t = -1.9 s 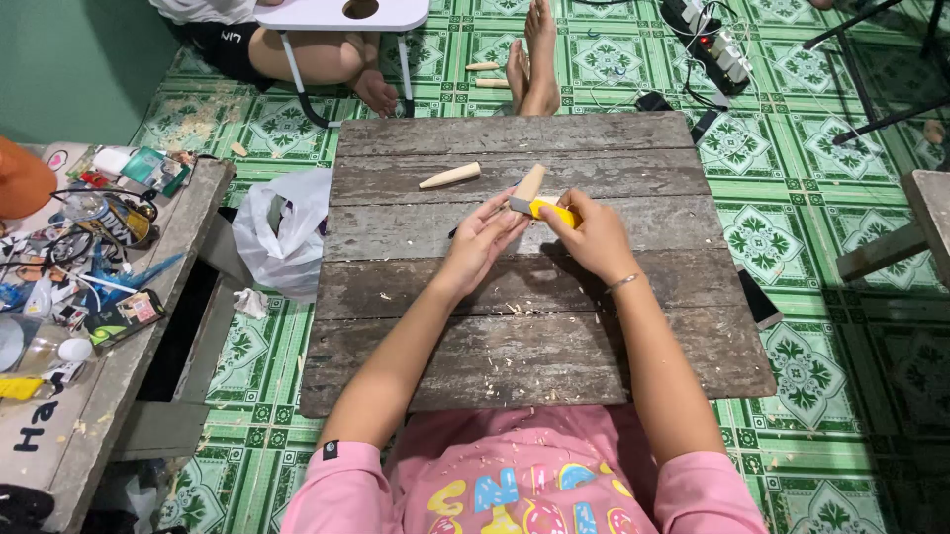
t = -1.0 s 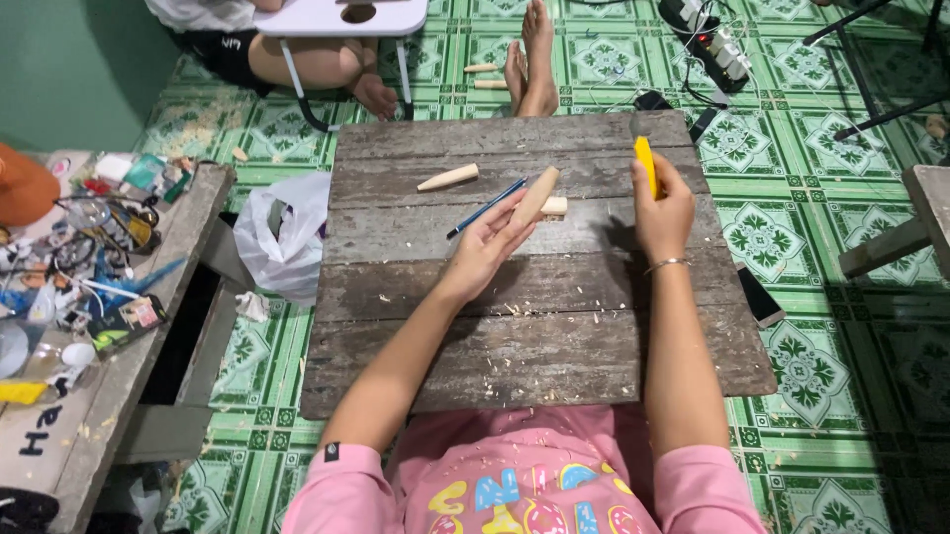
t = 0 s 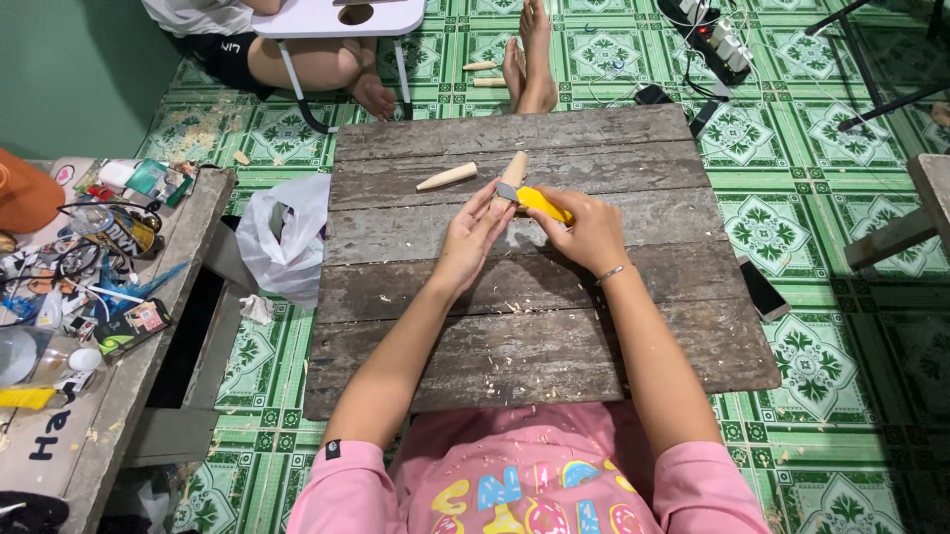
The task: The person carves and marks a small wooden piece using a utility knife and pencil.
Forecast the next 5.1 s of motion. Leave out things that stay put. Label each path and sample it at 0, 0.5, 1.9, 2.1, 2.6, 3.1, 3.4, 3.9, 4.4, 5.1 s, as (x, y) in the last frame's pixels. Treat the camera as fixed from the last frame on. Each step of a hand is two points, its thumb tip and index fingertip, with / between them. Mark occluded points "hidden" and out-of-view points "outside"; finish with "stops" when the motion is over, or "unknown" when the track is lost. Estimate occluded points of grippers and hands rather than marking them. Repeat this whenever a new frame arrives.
yellow utility knife: (536, 202) (540, 202) (539, 206) (582, 177) (559, 203) (538, 223) stops
tapered wooden piece: (509, 179) (511, 181) (509, 194) (517, 204) (510, 217) (511, 219) (507, 225) (509, 218) stops
left hand: (501, 210)/(497, 179) (503, 212)/(498, 183) (505, 214)/(500, 190) (517, 223)/(513, 192) (521, 231)/(507, 194) (533, 234)/(516, 194) stops
right hand: (534, 215)/(536, 191) (537, 215)/(539, 192) (534, 218)/(537, 195) (569, 185)/(583, 172) (566, 183)/(572, 217) (549, 203)/(565, 232) stops

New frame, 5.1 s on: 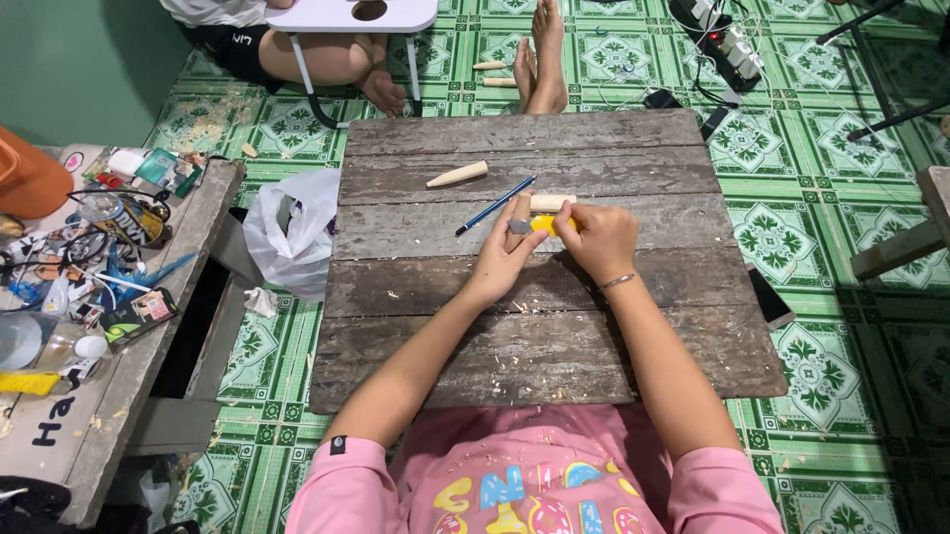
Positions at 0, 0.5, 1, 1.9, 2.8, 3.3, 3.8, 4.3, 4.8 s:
left hand: (545, 234)/(523, 190) (552, 234)/(533, 197) (538, 224)/(533, 221) (551, 244)/(533, 200) (547, 233)/(528, 216) (563, 234)/(539, 198) (556, 234)/(531, 212) (559, 237)/(537, 206) (546, 225)/(533, 223)

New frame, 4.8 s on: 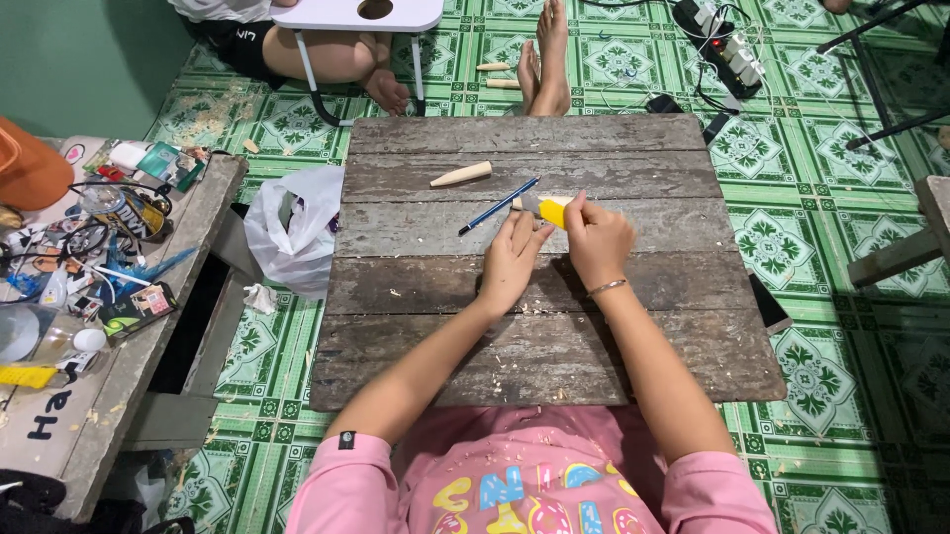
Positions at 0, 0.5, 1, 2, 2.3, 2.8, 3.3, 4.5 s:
yellow utility knife: (554, 212) (550, 220) (545, 236) (544, 220) (545, 233) (545, 230) (544, 234) (535, 228)
left hand: (548, 227)/(535, 225) (555, 242)/(521, 190) (560, 246)/(540, 190) (555, 229)/(526, 192) (556, 241)/(538, 192) (556, 235)/(536, 192) (559, 240)/(537, 188) (551, 235)/(528, 197)
right hand: (575, 198)/(576, 230) (562, 200)/(572, 231) (562, 214)/(570, 239) (564, 203)/(567, 233) (563, 209)/(572, 237) (569, 205)/(574, 238) (554, 211)/(569, 243) (557, 209)/(559, 236)

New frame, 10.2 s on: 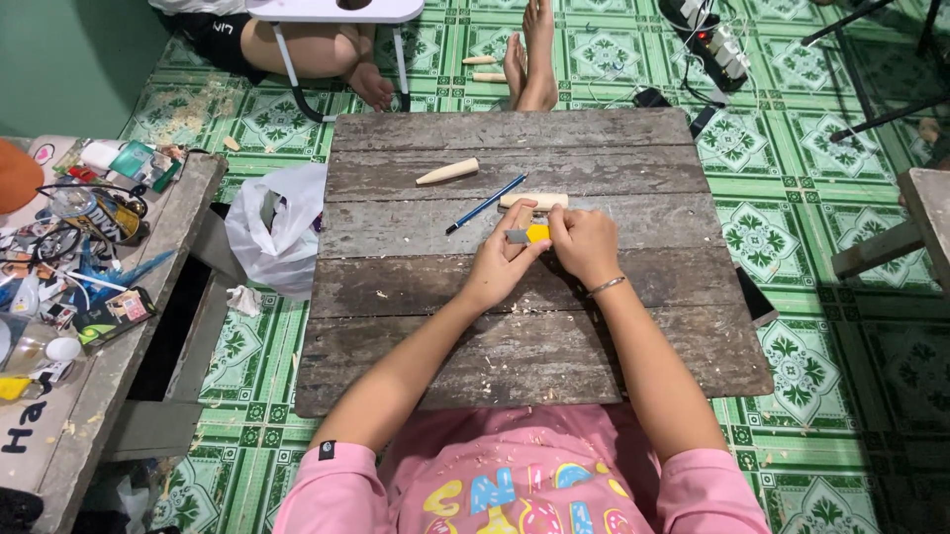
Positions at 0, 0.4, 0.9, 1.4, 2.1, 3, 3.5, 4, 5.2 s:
left hand: (551, 245)/(539, 204) (543, 231)/(528, 205) (550, 237)/(538, 214) (538, 235)/(524, 223) (549, 235)/(532, 208) stops

